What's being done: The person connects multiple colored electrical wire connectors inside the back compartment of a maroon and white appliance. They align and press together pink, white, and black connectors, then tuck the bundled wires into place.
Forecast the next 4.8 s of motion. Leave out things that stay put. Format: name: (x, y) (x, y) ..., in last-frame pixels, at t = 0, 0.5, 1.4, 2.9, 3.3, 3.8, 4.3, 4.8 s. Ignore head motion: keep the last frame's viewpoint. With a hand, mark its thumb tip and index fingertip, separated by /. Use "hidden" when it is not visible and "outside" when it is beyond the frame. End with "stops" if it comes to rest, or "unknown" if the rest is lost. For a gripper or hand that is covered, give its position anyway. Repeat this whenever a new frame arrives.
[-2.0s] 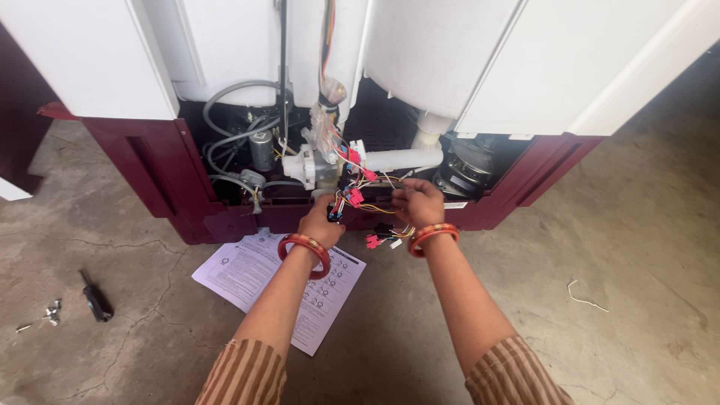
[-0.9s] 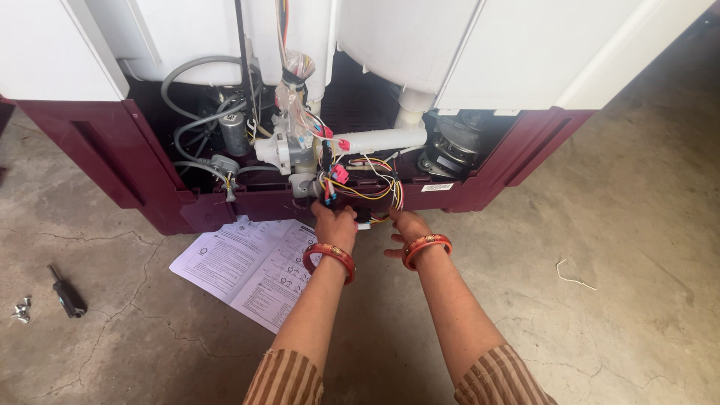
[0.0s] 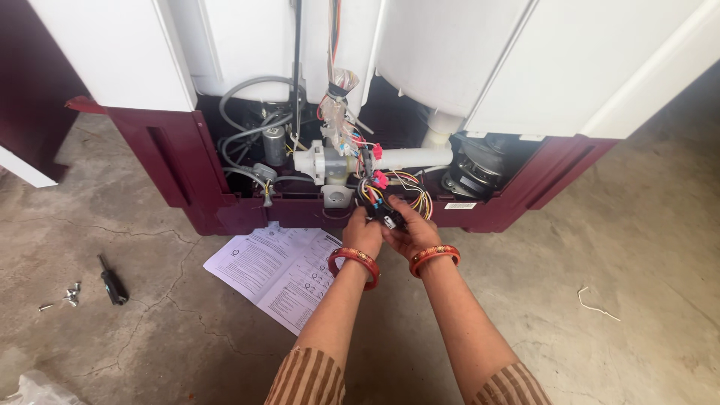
bundle of colored wires with connectors: (384, 200) (384, 188) (392, 186) (391, 174) (392, 174) (392, 176) (392, 177) (388, 182)
left hand: (373, 221)/(373, 216) (368, 193)/(370, 197) (384, 194)/(383, 184) (390, 189)/(376, 163) (389, 187)/(372, 162) (391, 187)/(373, 161) (389, 191)/(377, 166) (383, 197)/(374, 177)
right hand: (394, 199)/(394, 210) (416, 182)/(402, 191) (414, 188)/(414, 193) (411, 196)/(412, 186) (417, 192)/(411, 186) (412, 199)/(410, 201) (410, 197)/(406, 200) (402, 199)/(398, 201)

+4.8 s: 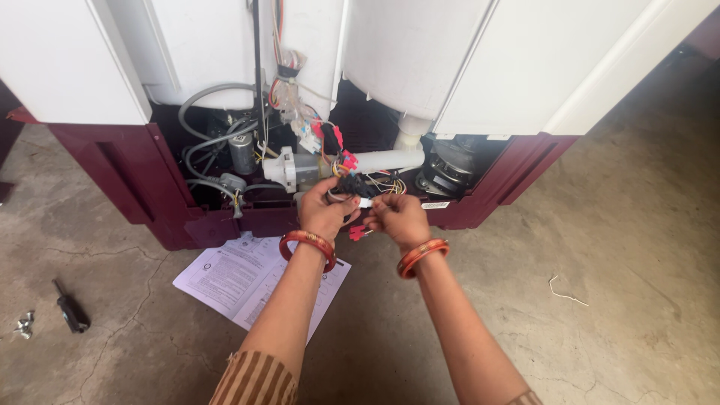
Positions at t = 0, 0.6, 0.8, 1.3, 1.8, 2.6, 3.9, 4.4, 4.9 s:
left hand: (356, 200)/(346, 179) (359, 185)/(353, 171) (353, 187)/(346, 171) (352, 190)/(348, 174) (356, 195)/(346, 173) (353, 194)/(331, 178) (361, 203)/(356, 202) (365, 186)/(368, 195) (357, 186)/(358, 188)
right hand: (375, 201)/(371, 202) (387, 183)/(380, 195) (396, 179)/(385, 194) (384, 193)/(375, 193) (377, 194)/(371, 198) (378, 193)/(376, 189) (382, 195)/(391, 187) (382, 199)/(381, 187) (387, 194)/(377, 198)

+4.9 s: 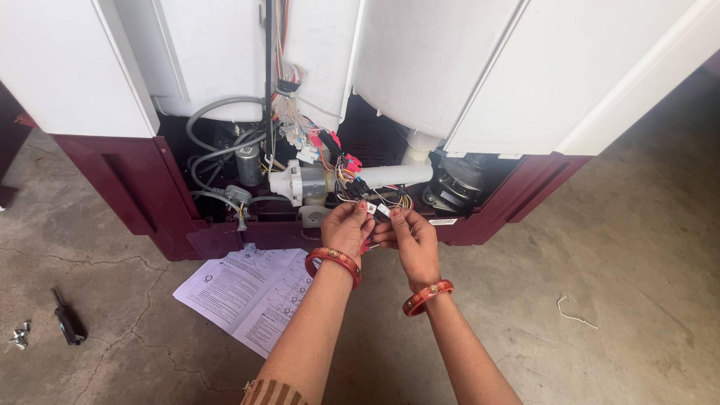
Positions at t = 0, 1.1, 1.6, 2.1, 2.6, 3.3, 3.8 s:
bundle of colored wires with connectors: (363, 191) (360, 185) (366, 211) (363, 220) (369, 216) (373, 210) (371, 207)
left hand: (364, 203)/(366, 205) (364, 197)/(362, 200) (354, 224)/(352, 223) (344, 245)/(331, 231) (349, 235)/(351, 227) (345, 219)/(351, 211) (350, 203)/(348, 196)
right hand: (396, 212)/(385, 216) (389, 206)/(385, 205) (403, 252)/(403, 251) (375, 258)/(383, 242) (420, 238)/(406, 230) (387, 214)/(381, 219) (385, 223)/(381, 224)

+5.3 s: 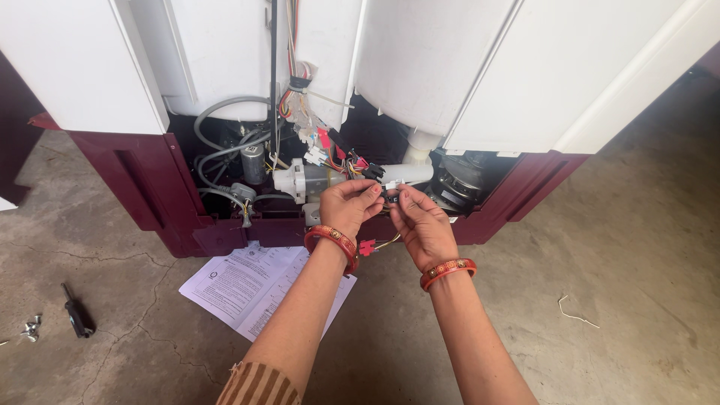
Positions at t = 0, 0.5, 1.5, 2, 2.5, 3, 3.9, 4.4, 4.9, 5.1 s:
bundle of colored wires with connectors: (369, 178) (369, 179) (369, 187) (370, 189) (369, 190) (366, 206) (363, 224) (368, 219) stops
left hand: (377, 186)/(377, 181) (374, 192)/(375, 187) (367, 202)/(367, 194) (361, 204)/(363, 195) (358, 207)/(358, 201) (349, 229)/(327, 223) (341, 260)/(329, 243) (345, 259)/(334, 245) (330, 244)/(324, 221) (339, 218)/(323, 205)
right hand: (406, 195)/(399, 186) (400, 195)/(394, 186) (396, 207)/(388, 199) (391, 209)/(387, 201) (387, 209)/(382, 203) (377, 234)/(377, 226) (384, 254)/(399, 244) (385, 243)/(391, 232) (397, 238)/(402, 239) (399, 232)/(398, 235)

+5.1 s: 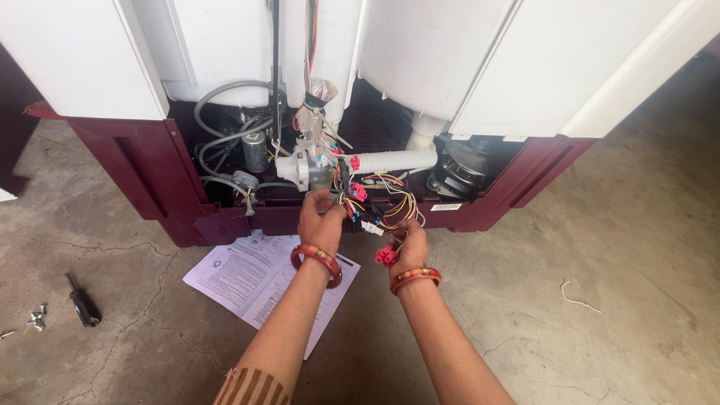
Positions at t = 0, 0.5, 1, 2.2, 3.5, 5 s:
bundle of colored wires with connectors: (374, 202) (375, 195) (376, 196) (378, 194) (378, 186) (398, 175)
left hand: (343, 207)/(326, 193) (361, 187)/(331, 178) (372, 202)/(360, 186) (359, 195)/(364, 190) (368, 186)/(363, 171) (400, 164)/(401, 151)
right hand: (404, 221)/(403, 223) (395, 203)/(412, 204) (399, 194)/(408, 197) (359, 211)/(375, 196) (396, 197)/(403, 181) (427, 175)/(419, 187)

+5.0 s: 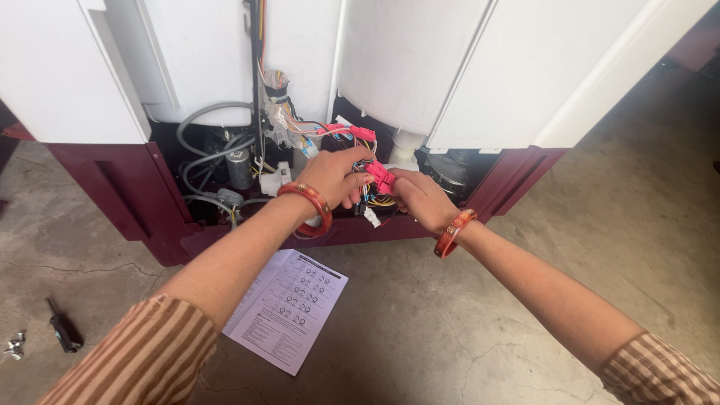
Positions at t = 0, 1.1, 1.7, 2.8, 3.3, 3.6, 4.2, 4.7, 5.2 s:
bundle of colored wires with connectors: (371, 187) (362, 194) (364, 198) (369, 194) (368, 196) (365, 198) (363, 199) (363, 211) (366, 209)
left hand: (372, 177)/(373, 165) (349, 197)/(349, 178) (359, 204)/(363, 181) (365, 188)/(362, 177) (359, 190)/(364, 180) (359, 187)/(360, 180) (358, 196)/(362, 184) (362, 221)/(358, 203) (361, 223)/(356, 202)
right hand: (399, 186)/(392, 197) (376, 208)/(382, 195) (391, 186)/(383, 205) (389, 189)/(374, 181) (386, 195)/(381, 175) (380, 200)/(375, 177) (386, 200)/(374, 183) (379, 212)/(384, 217) (382, 232)/(384, 201)

